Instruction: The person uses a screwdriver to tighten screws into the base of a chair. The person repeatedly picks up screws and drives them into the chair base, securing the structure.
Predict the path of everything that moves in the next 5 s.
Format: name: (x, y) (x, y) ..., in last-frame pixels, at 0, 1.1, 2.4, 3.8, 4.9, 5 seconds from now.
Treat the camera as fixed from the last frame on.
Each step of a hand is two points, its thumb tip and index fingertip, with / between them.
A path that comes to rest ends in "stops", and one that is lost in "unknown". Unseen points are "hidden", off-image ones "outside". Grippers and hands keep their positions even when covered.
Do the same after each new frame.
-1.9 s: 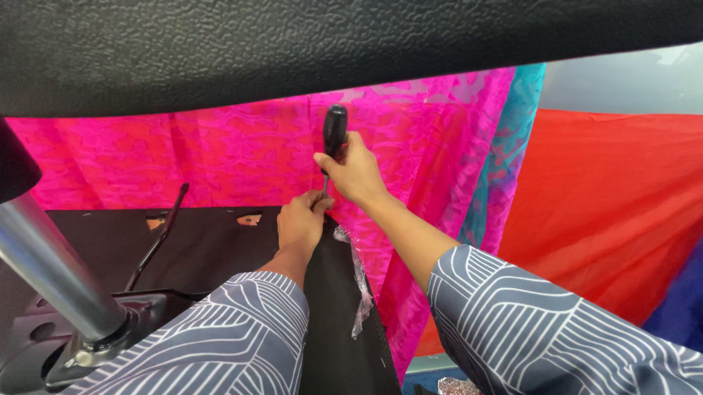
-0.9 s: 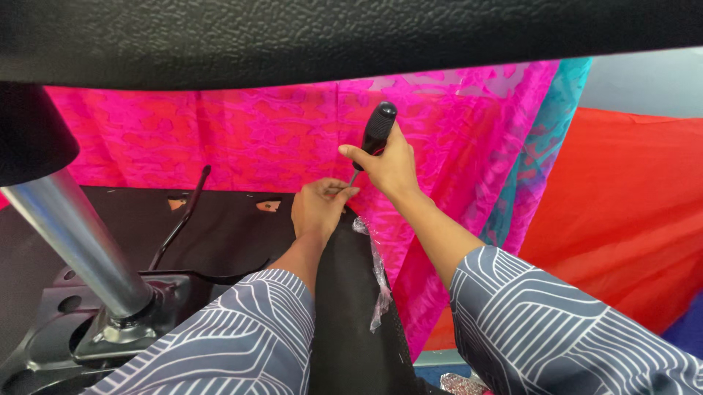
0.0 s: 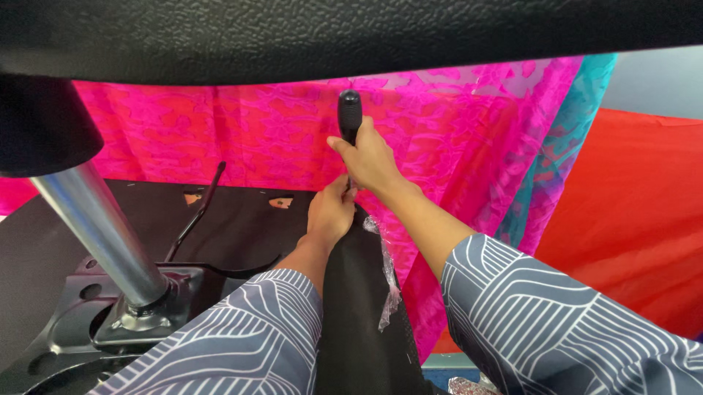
black-handled screwdriver: (350, 132) (380, 141) (355, 131) (362, 134) (358, 128) (360, 126)
right hand: (331, 138)/(353, 128) (357, 150)/(355, 143) (345, 152)/(359, 142) (349, 152)/(356, 132) (345, 143)/(365, 127) (351, 138)/(370, 115)

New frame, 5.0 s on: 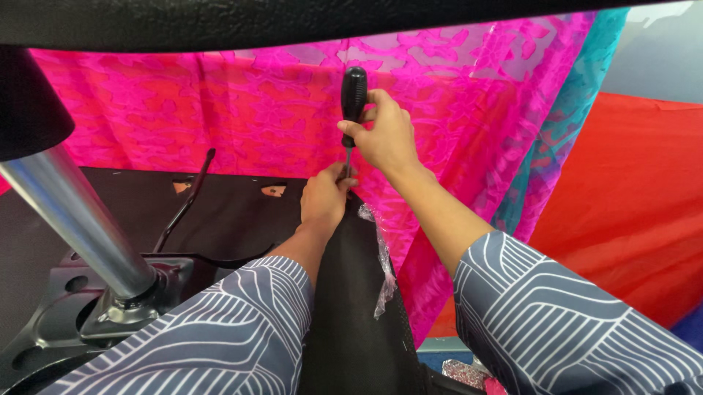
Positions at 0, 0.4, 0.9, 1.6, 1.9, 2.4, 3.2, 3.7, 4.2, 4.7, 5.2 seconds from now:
black-handled screwdriver: (351, 111) (355, 111) (381, 114) (369, 112) (358, 111) (380, 125) (363, 120) (360, 121) (363, 115) (367, 123) (364, 125)
right hand: (342, 123)/(362, 99) (329, 119)/(357, 102) (364, 125)/(387, 107) (344, 133)/(374, 112) (344, 134)/(356, 110) (361, 137)/(373, 126) (349, 135)/(368, 128) (339, 129)/(364, 114) (353, 128)/(371, 100) (344, 130)/(378, 113) (343, 136)/(368, 119)

